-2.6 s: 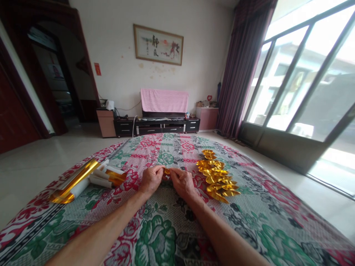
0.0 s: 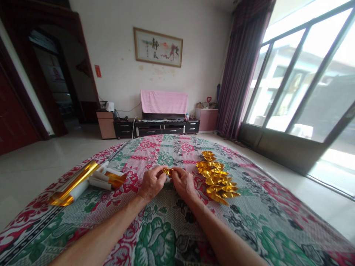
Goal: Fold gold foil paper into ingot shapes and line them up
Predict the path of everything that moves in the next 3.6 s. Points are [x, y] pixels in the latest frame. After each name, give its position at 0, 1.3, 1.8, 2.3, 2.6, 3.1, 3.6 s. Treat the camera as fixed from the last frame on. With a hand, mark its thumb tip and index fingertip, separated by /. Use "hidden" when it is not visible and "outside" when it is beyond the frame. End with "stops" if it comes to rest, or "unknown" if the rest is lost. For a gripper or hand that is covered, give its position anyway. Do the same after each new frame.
small folded gold foil ingot: [168, 172] [169, 168] [171, 168] [169, 170] [169, 171] [181, 161] [198, 157]
left hand: [164, 173]/[167, 167] [163, 168]/[165, 163] [164, 168]/[164, 165] [164, 169]/[163, 169] [164, 170]/[164, 170] [175, 162]/[174, 162] [192, 158]/[192, 159]
right hand: [174, 171]/[169, 171] [178, 166]/[173, 170] [178, 168]/[174, 168] [177, 169]/[173, 167] [177, 169]/[173, 169] [192, 159]/[186, 156] [220, 157]/[214, 153]

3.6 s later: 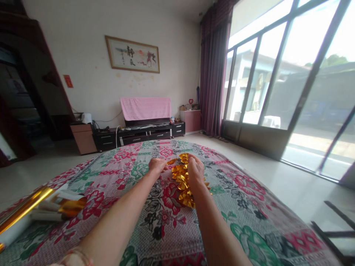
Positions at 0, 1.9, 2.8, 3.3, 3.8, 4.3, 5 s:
gold foil sheet with white back: hidden hidden hidden hidden [79, 200] [80, 205] [132, 192]
left hand: [167, 163]/[168, 165] [166, 165]/[168, 167] [96, 182]/[103, 176] [67, 183]/[67, 175] [72, 187]/[73, 177] [75, 187]/[77, 179] [111, 181]/[116, 176]
right hand: [191, 159]/[187, 154] [188, 158]/[182, 155] [138, 191]/[134, 193] [86, 203]/[99, 191] [86, 201]/[86, 202] [86, 208]/[86, 194] [139, 190]/[135, 193]

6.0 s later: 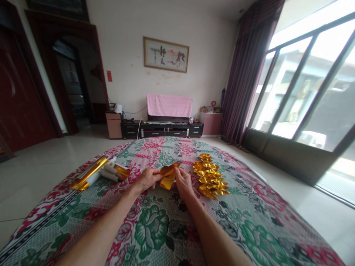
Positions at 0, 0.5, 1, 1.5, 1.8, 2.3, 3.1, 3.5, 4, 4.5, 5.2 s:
left hand: [163, 176]/[164, 179] [163, 171]/[165, 171] [167, 176]/[169, 168] [163, 172]/[169, 169] [165, 178]/[173, 176] [171, 184]/[176, 180] [168, 172]/[168, 172] [166, 171]/[166, 170] stops

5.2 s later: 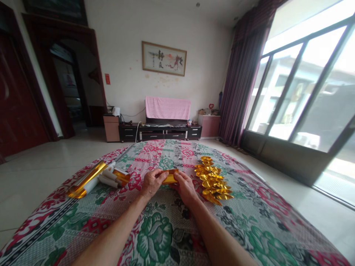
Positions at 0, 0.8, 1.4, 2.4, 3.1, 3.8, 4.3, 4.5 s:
gold foil sheet with white back: [170, 178] [170, 178] [170, 177] [169, 185] stops
left hand: [167, 173]/[166, 176] [168, 173]/[167, 175] [168, 174]/[168, 173] [165, 181]/[166, 184] [166, 182]/[167, 180] [166, 183]/[166, 184] [166, 188]/[167, 184] [165, 189]/[167, 183]
right hand: [175, 173]/[171, 172] [175, 173]/[171, 172] [173, 173]/[171, 173] [173, 180]/[169, 180] [174, 180]/[171, 178] [172, 185]/[172, 184] [173, 188]/[171, 184] [173, 189]/[171, 184]

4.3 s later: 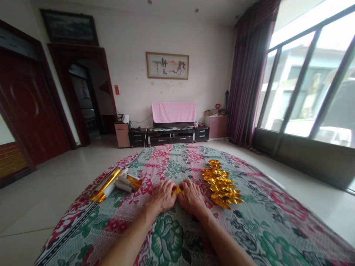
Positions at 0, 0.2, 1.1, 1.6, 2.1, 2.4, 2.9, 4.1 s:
left hand: [175, 193]/[176, 188] [175, 193]/[177, 187] [171, 195]/[176, 188] [168, 196]/[176, 187] [178, 192]/[177, 187] [178, 194]/[177, 188] [177, 193]/[176, 188] [169, 194]/[176, 187]

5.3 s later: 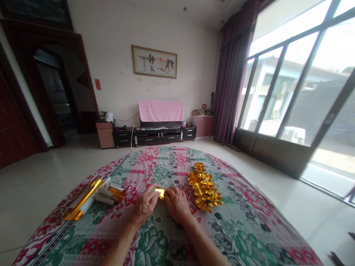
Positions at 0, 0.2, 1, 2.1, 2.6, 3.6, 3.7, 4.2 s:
left hand: [156, 195]/[161, 193] [152, 190]/[156, 188] [157, 199]/[166, 190] [162, 193]/[164, 193] [160, 191]/[160, 186] [159, 190]/[158, 183] [159, 191]/[159, 184] [160, 193]/[162, 191]
right hand: [168, 196]/[165, 193] [172, 190]/[170, 187] [170, 191]/[172, 182] [169, 191]/[169, 189] [170, 191]/[168, 191] [167, 193]/[166, 191] [167, 192]/[167, 190] [169, 191]/[168, 188]

